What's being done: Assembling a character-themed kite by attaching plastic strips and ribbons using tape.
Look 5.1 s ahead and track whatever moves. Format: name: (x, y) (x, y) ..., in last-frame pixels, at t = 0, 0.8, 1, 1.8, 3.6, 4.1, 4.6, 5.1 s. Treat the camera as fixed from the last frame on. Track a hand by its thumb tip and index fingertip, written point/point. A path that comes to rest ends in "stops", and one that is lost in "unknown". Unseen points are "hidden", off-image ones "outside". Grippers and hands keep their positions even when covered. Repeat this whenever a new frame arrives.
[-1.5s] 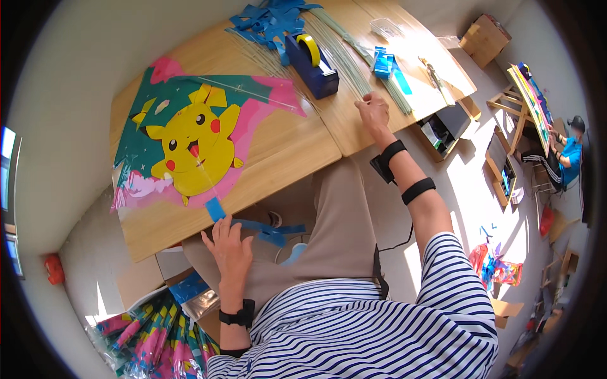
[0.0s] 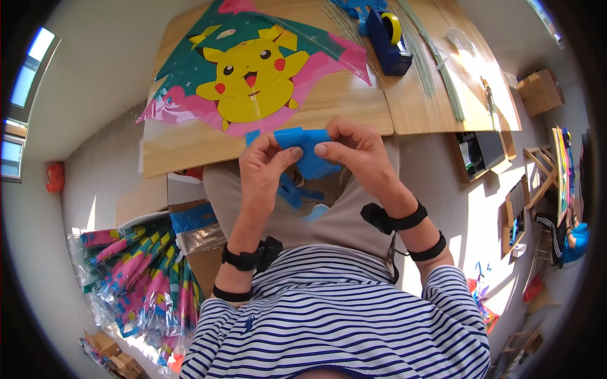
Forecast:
blue plastic ribbon: hidden hidden hidden hidden (303, 147) (295, 175) (289, 173) (287, 179)
folded bundle of blue ribbons: (305, 149) (316, 144) (310, 146) (308, 152) (424, 55) stops
left hand: (300, 149)/(297, 139) (318, 176)/(316, 159) (319, 168)/(314, 152) (312, 156)/(306, 150) (293, 156)/(289, 134) (265, 175)/(260, 177) (257, 181)/(252, 179) (278, 175)/(270, 171)
right hand: (319, 148)/(329, 148) (327, 127)/(321, 135) (315, 129)/(305, 138) (316, 153)/(310, 130) (329, 128)/(327, 126) (339, 167)/(337, 153) (331, 167)/(334, 163) (293, 188)/(289, 166)

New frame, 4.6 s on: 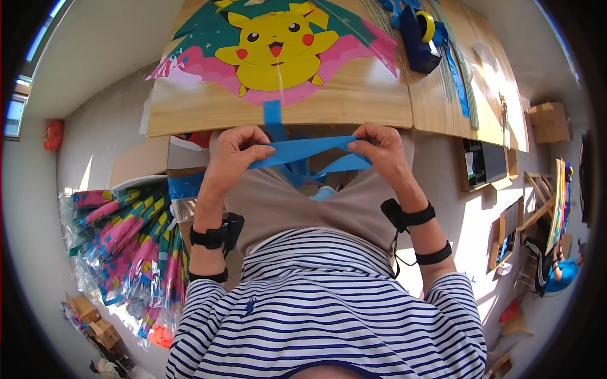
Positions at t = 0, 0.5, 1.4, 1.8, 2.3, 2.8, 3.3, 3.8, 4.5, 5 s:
blue plastic ribbon: (308, 148) (307, 153) (320, 143) (325, 145) (306, 124) (300, 105) stops
left hand: (274, 151)/(268, 149) (300, 147)/(292, 142) (268, 140)/(265, 135) (312, 155)/(309, 135) (288, 128)/(287, 116) (307, 135)/(310, 114) (304, 133)/(304, 112) unknown
right hand: (351, 149)/(354, 145) (313, 163)/(311, 140) (353, 141)/(351, 133) (348, 140)/(345, 134) (314, 134)/(314, 139) (313, 136)/(311, 141) (308, 137)/(306, 141) (306, 136)/(304, 141) (306, 143)/(305, 150) (304, 145)/(301, 150)

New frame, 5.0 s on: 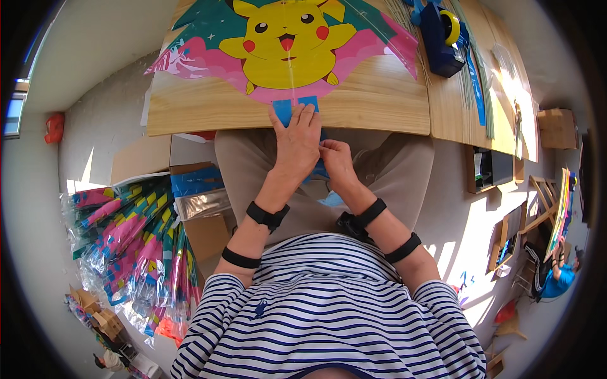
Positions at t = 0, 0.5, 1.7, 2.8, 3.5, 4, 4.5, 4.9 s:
blue plastic ribbon: (283, 114) (284, 113) (292, 112) (291, 112) (287, 111) (279, 112) (272, 117) (270, 117)
piece of clear tape: hidden hidden hidden (450, 67) (449, 70) (328, 70) (293, 83) (293, 86)
left hand: (310, 135)/(316, 114) (311, 138)/(315, 116) (305, 139)/(310, 117) (305, 139)/(310, 116) (308, 138)/(314, 117) (312, 137)/(315, 118) (319, 136)/(319, 123) (322, 135)/(321, 127)
right hand: (315, 146)/(311, 151) (320, 154)/(324, 154) (459, 57)/(457, 61) (451, 69)/(449, 73) (440, 69)/(439, 73) (332, 75)/(336, 74) (302, 86)/(306, 88) (303, 89)/(305, 91)

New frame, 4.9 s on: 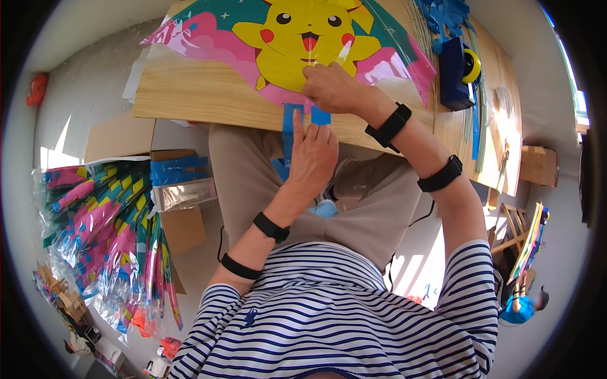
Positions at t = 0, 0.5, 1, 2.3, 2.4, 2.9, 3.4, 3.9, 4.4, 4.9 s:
left hand: (327, 146)/(328, 139) (323, 147)/(326, 133) (324, 148)/(326, 130) stops
right hand: (316, 95)/(316, 96) (316, 95)/(315, 96) (315, 95)/(316, 96) (316, 96)/(315, 95) (316, 95)/(314, 94) (319, 93)/(317, 92) (319, 88)/(322, 86) (315, 90)/(326, 88) (316, 102)/(323, 98) (397, 72)/(404, 69)

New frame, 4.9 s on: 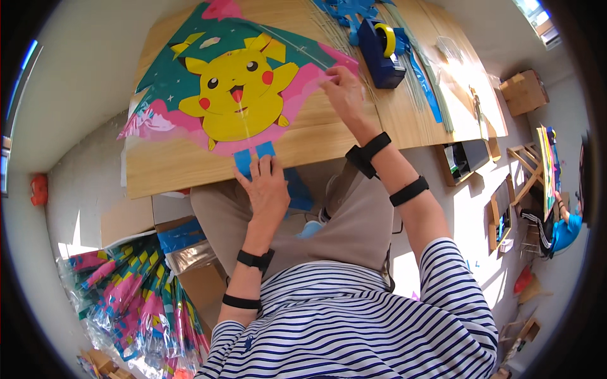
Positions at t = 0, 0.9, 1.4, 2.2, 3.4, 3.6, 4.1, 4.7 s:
piece of clear tape: hidden hidden (397, 77) (391, 90) (266, 138) stops
right hand: (322, 83)/(329, 77) (401, 65)/(400, 66) (402, 79)/(397, 82) (393, 89)/(394, 92) (272, 133)/(273, 134) stops

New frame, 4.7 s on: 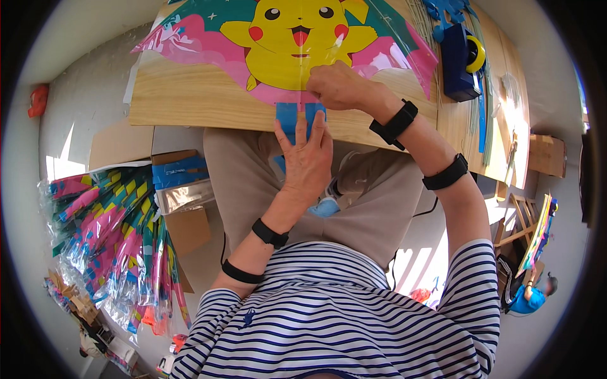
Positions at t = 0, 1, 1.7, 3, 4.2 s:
Pikachu kite: (301, 35) (301, 35) (301, 35) (301, 35) (311, 75)
blue plastic ribbon: (286, 118) (286, 118) (286, 118) (286, 112) (299, 167)
blue plastic ribbon: (315, 111) (315, 110) (316, 111) (317, 127) (322, 159)
left hand: (324, 155)/(322, 125) (325, 154)/(324, 126) (326, 155)/(325, 125) (303, 148)/(305, 124) (286, 186)/(285, 165)
right hand: (322, 92)/(323, 93) (325, 90)/(327, 88) (319, 94)/(329, 90) (317, 144)/(327, 103) (310, 42)/(321, 41)

